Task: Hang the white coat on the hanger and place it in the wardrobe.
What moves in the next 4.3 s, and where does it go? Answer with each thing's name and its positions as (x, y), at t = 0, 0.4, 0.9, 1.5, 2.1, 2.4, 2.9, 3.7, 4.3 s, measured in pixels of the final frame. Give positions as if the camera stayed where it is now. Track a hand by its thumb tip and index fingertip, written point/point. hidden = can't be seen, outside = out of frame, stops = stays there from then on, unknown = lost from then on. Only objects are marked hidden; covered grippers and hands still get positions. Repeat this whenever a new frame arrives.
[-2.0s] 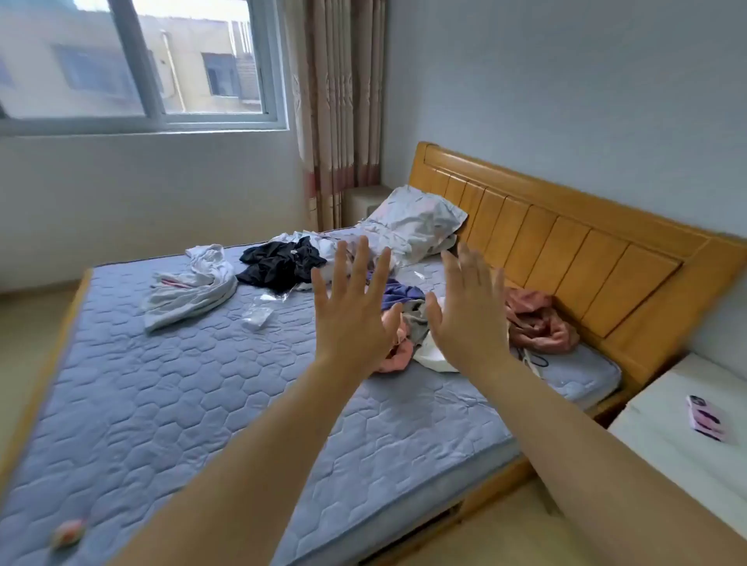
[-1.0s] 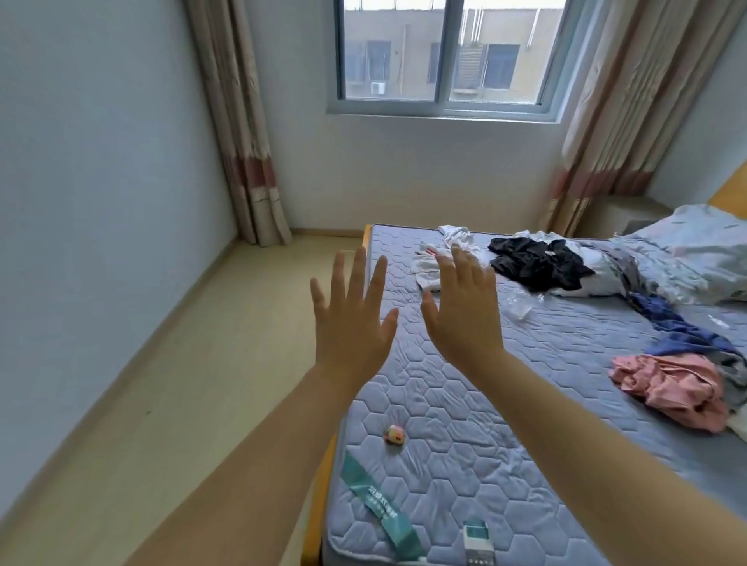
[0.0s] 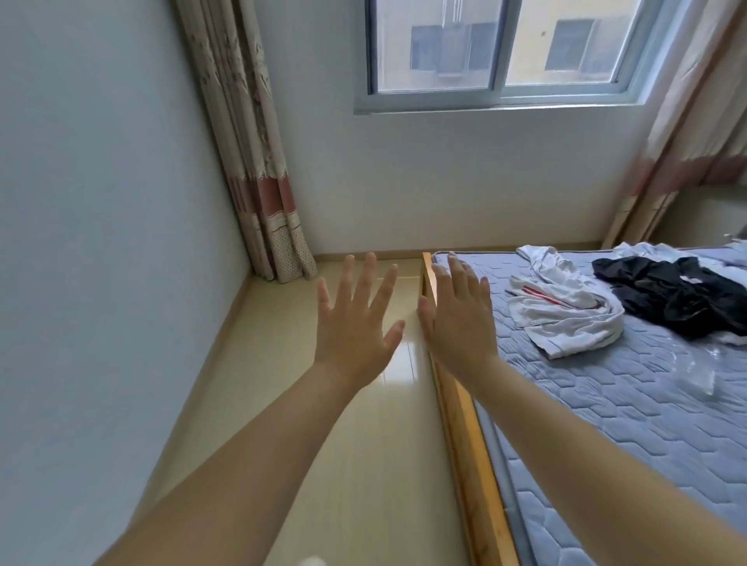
white hooded jacket with red stripes: (565, 306) (565, 306) (565, 306) (565, 306) (561, 302) (565, 302) (557, 291) (536, 295) (531, 256)
left hand: (400, 321)/(388, 271) (386, 224)/(385, 187) (462, 203)/(466, 182) (516, 243)/(521, 234) (530, 292)/(522, 280) (522, 304)/(522, 299) (512, 278)/(516, 281) (515, 296)/(519, 292) (522, 264)/(537, 243)
right hand: (425, 295)/(436, 273) (407, 220)/(425, 210) (476, 208)/(491, 198) (528, 253)/(544, 256) (548, 311)/(566, 336) (554, 296)/(555, 328) (524, 295)/(525, 298) (537, 310)/(550, 301) (537, 261)/(543, 250)

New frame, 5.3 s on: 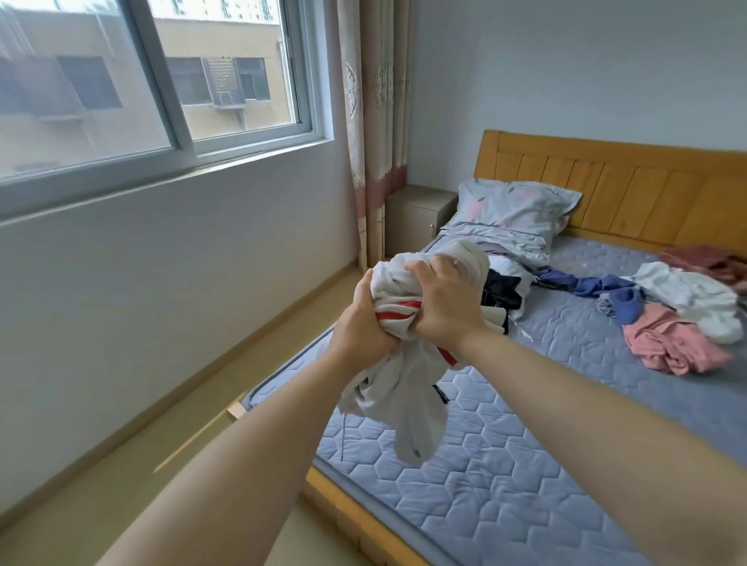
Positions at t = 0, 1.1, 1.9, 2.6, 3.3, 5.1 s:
white hooded jacket with red stripes: (411, 338) outside outside outside outside outside
left hand: (407, 327)/(376, 267) outside outside outside outside outside
right hand: (393, 314)/(408, 272) outside outside outside outside outside

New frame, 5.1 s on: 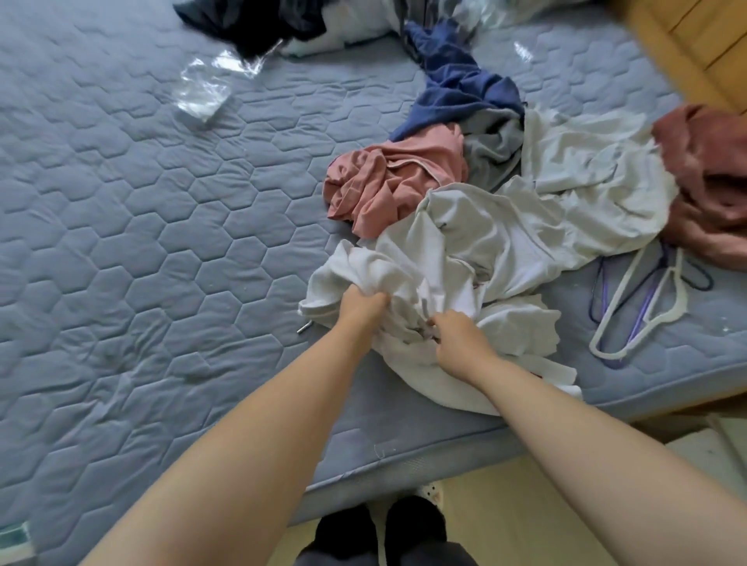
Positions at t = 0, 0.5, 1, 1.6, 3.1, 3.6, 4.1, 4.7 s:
white hooded jacket with red stripes: (438, 292) (560, 264) outside hidden hidden outside hidden outside
left hand: (383, 300)/(380, 287) (638, 3)/(600, 28) unknown
right hand: (444, 338)/(431, 324) (698, 117)/(710, 33) unknown

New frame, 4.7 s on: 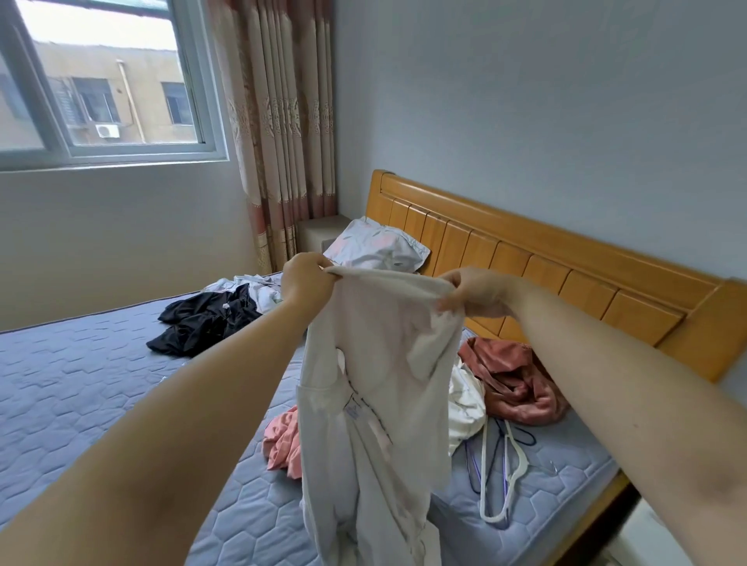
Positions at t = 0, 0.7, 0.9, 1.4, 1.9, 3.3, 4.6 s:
white hooded jacket with red stripes: (373, 414) (368, 467) (364, 483) (356, 531) (357, 530) outside (252, 565)
left hand: (334, 270)/(335, 273) (337, 389)/(324, 393) (326, 414)/(316, 413) (315, 515)/(307, 501) (321, 515)/(322, 512) (201, 497)/(219, 464) (217, 541)/(211, 516)
right hand: (434, 310)/(430, 305) (414, 344)/(425, 345) (390, 378)/(401, 372) (386, 504)/(411, 491) (387, 492)/(393, 492) (342, 433)/(337, 406) (290, 482)/(306, 462)

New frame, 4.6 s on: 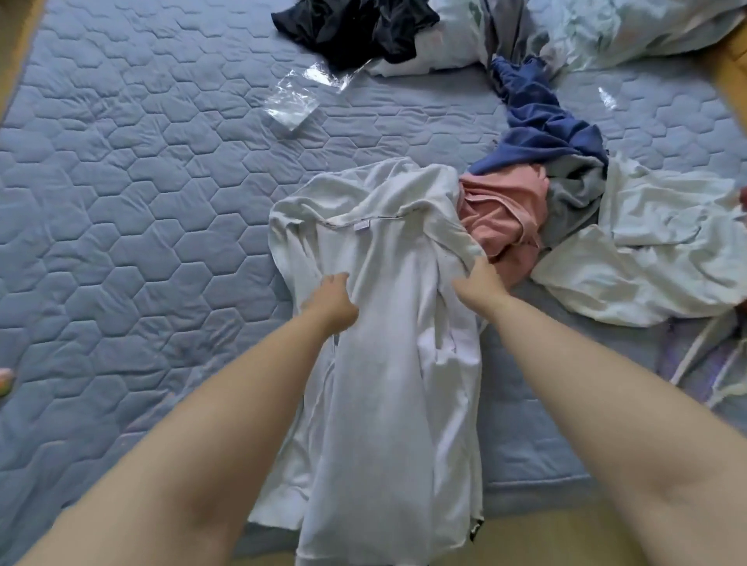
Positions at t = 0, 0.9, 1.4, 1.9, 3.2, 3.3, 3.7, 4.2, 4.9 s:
white hooded jacket with red stripes: (383, 344) (392, 349) (411, 350) (410, 367) (366, 375) (368, 376) (363, 381) (375, 384) (369, 386)
left hand: (348, 303)/(343, 271) (453, 427)/(445, 410) (509, 447)/(499, 425) (331, 450)/(326, 414) (203, 480)/(204, 455) (235, 501)/(246, 460) (273, 528)/(263, 551) (236, 484)/(241, 493) (249, 444)/(248, 429)
right hand: (451, 277)/(472, 259) (482, 449)/(478, 438) (571, 451)/(594, 436) (407, 471)/(406, 438) (299, 534)/(299, 495) (299, 549)/(296, 524) (274, 480)/(311, 459) (334, 475)/(345, 483) (290, 451)/(301, 444)

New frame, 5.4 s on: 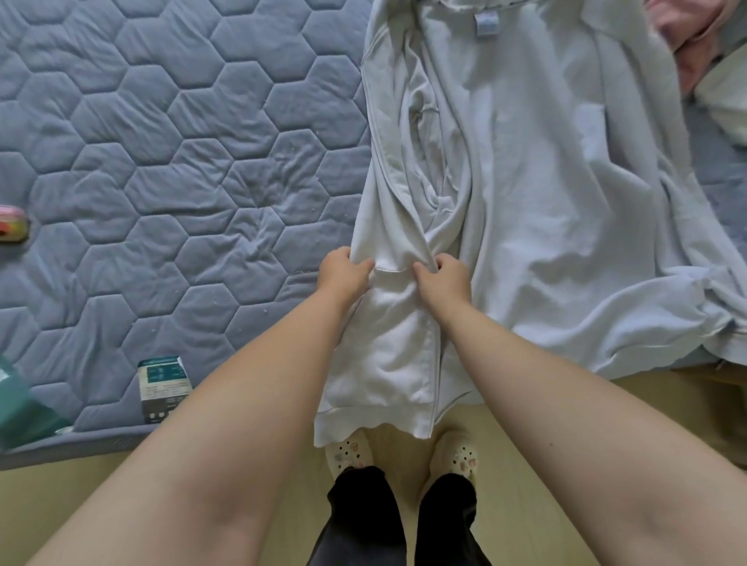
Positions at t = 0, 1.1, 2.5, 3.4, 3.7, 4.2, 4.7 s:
white hooded jacket with red stripes: (519, 198) (516, 203) (541, 206) (553, 217) (537, 211) (580, 205) (617, 186)
left hand: (365, 259)/(363, 262) (459, 335)/(468, 295) (561, 314)/(552, 333) (398, 337)/(360, 301) (376, 341)/(325, 343) (508, 393)/(514, 392) (516, 323)/(451, 318)
right hand: (418, 262)/(422, 274) (560, 323)/(587, 318) (574, 377)/(578, 376) (647, 348)/(679, 325) (538, 354)/(535, 332) (480, 325)/(491, 329) outside

